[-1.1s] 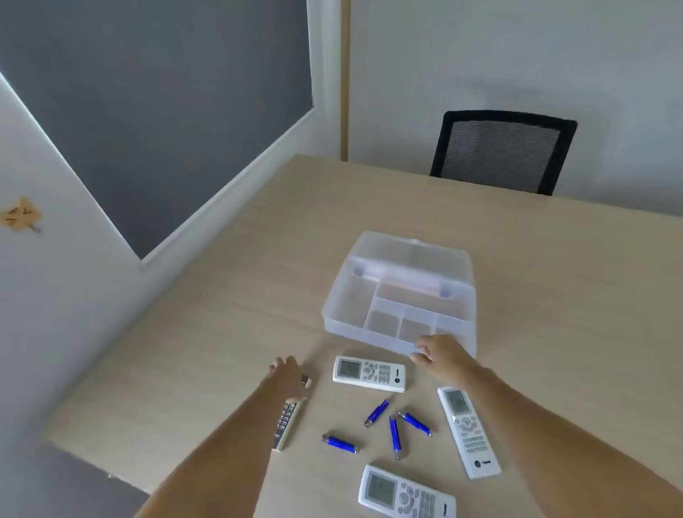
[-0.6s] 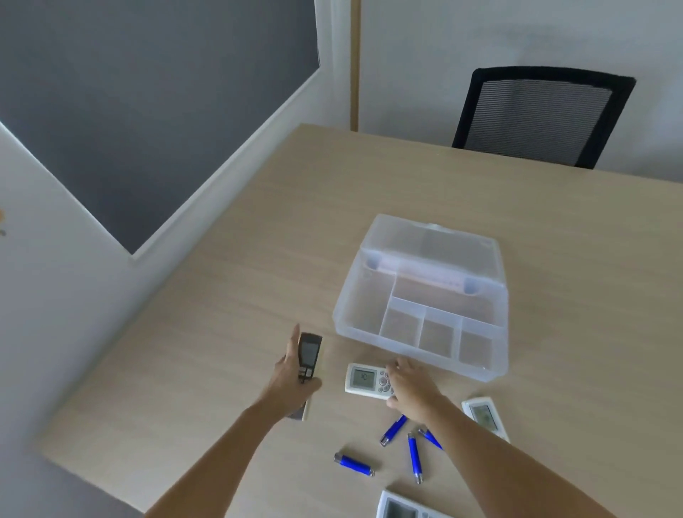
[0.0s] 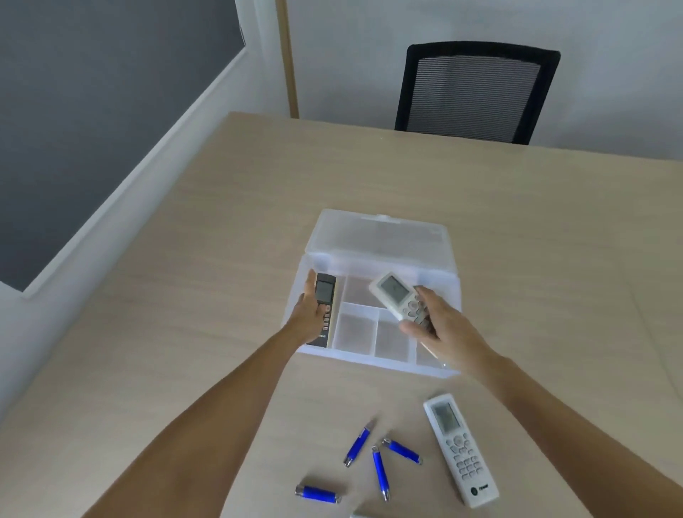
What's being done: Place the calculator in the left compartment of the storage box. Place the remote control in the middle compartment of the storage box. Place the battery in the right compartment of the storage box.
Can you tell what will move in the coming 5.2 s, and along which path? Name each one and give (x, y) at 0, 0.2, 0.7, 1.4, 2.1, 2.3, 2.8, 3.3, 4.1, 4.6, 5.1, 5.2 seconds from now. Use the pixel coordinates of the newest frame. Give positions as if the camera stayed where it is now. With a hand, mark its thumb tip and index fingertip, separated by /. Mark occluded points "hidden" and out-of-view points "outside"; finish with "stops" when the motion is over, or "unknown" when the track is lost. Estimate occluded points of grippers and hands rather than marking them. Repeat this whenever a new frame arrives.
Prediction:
white remote control: (410, 310) (413, 282) (380, 298) (384, 307) (384, 307) (384, 307) (384, 307) hidden hidden hidden hidden hidden
white remote control: outside outside outside outside outside (404, 397) (391, 293) (386, 299) hidden hidden hidden hidden
white remote control: (461, 449) (461, 449) (461, 449) (461, 449) (473, 442) (514, 414) (488, 292) (410, 284) (384, 296) stops
blue battery: (357, 445) (357, 445) (357, 445) (357, 445) (357, 445) (357, 445) (357, 445) (357, 445) (357, 445) (338, 449) (323, 454) (321, 427)
blue battery: (318, 494) (318, 494) (318, 494) (318, 494) (318, 494) (318, 494) (318, 494) (318, 494) (318, 494) (318, 494) (331, 425) (334, 412)
blue battery: (402, 451) (402, 451) (402, 451) (402, 451) (402, 451) (402, 451) (402, 451) (402, 451) (402, 451) (396, 445) (369, 461) (364, 465)
blue battery: (380, 473) (380, 473) (380, 473) (380, 473) (380, 473) (380, 473) (380, 473) (380, 473) (380, 473) (380, 473) (375, 481) (365, 472)
left hand: (318, 306)/(312, 268) (323, 314)/(316, 282) (322, 317)/(315, 313) (344, 393)/(349, 374) outside/(382, 506) (391, 434)/(388, 385) (374, 279)/(384, 277) (346, 286)/(364, 271) (355, 395)/(352, 382) (338, 459)/(333, 452) (321, 459)/(317, 456) (318, 433)/(316, 434)
right hand: (404, 322)/(411, 290) (420, 277)/(419, 267) (380, 293)/(374, 285) (457, 362)/(455, 364) (466, 457)/(488, 441) (502, 411)/(526, 432) (480, 300)/(488, 284) (409, 305)/(408, 272) (417, 343)/(411, 337) (394, 450)/(401, 436) (373, 464)/(385, 476) (369, 472)/(376, 479)

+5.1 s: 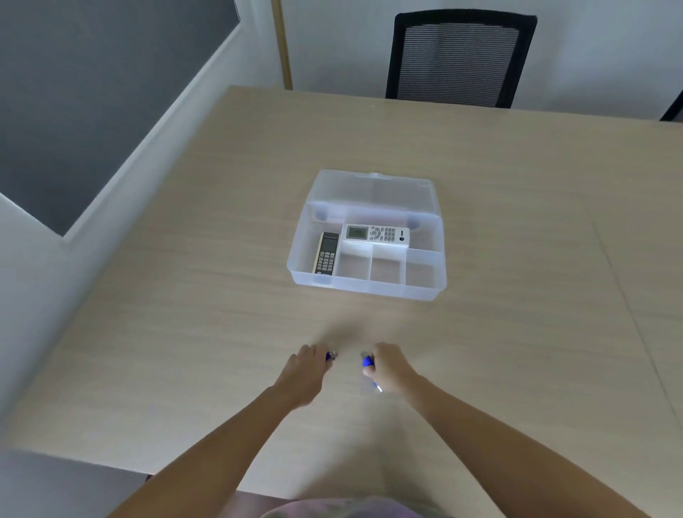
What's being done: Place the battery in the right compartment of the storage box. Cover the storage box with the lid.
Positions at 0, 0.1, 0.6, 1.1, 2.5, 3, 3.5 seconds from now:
blue battery: (329, 356) (326, 333) (337, 251) (379, 250) (422, 276) (422, 276) hidden
blue battery: (335, 332) (336, 321) (345, 268) (384, 258) (428, 274) (428, 274) hidden
blue battery: (367, 360) (363, 364) (427, 254) (414, 275) (414, 275) (414, 275) hidden
blue battery: (372, 375) (364, 370) (420, 264) (408, 274) (408, 274) (408, 274) hidden
translucent storage box lid: (375, 192) (375, 192) (375, 192) (375, 192) (379, 170) (373, 209) (369, 242)
left hand: (327, 359)/(324, 359) (324, 339)/(322, 340) (340, 259)/(345, 246) (384, 255)/(394, 243) (370, 277)/(335, 239) (266, 238)/(263, 250) (324, 276)/(291, 266)
right hand: (370, 364)/(380, 368) (367, 371)/(373, 373) (425, 258)/(430, 262) (435, 244)/(435, 247) (425, 216)/(437, 207) (456, 195)/(443, 206) (408, 287)/(438, 269)

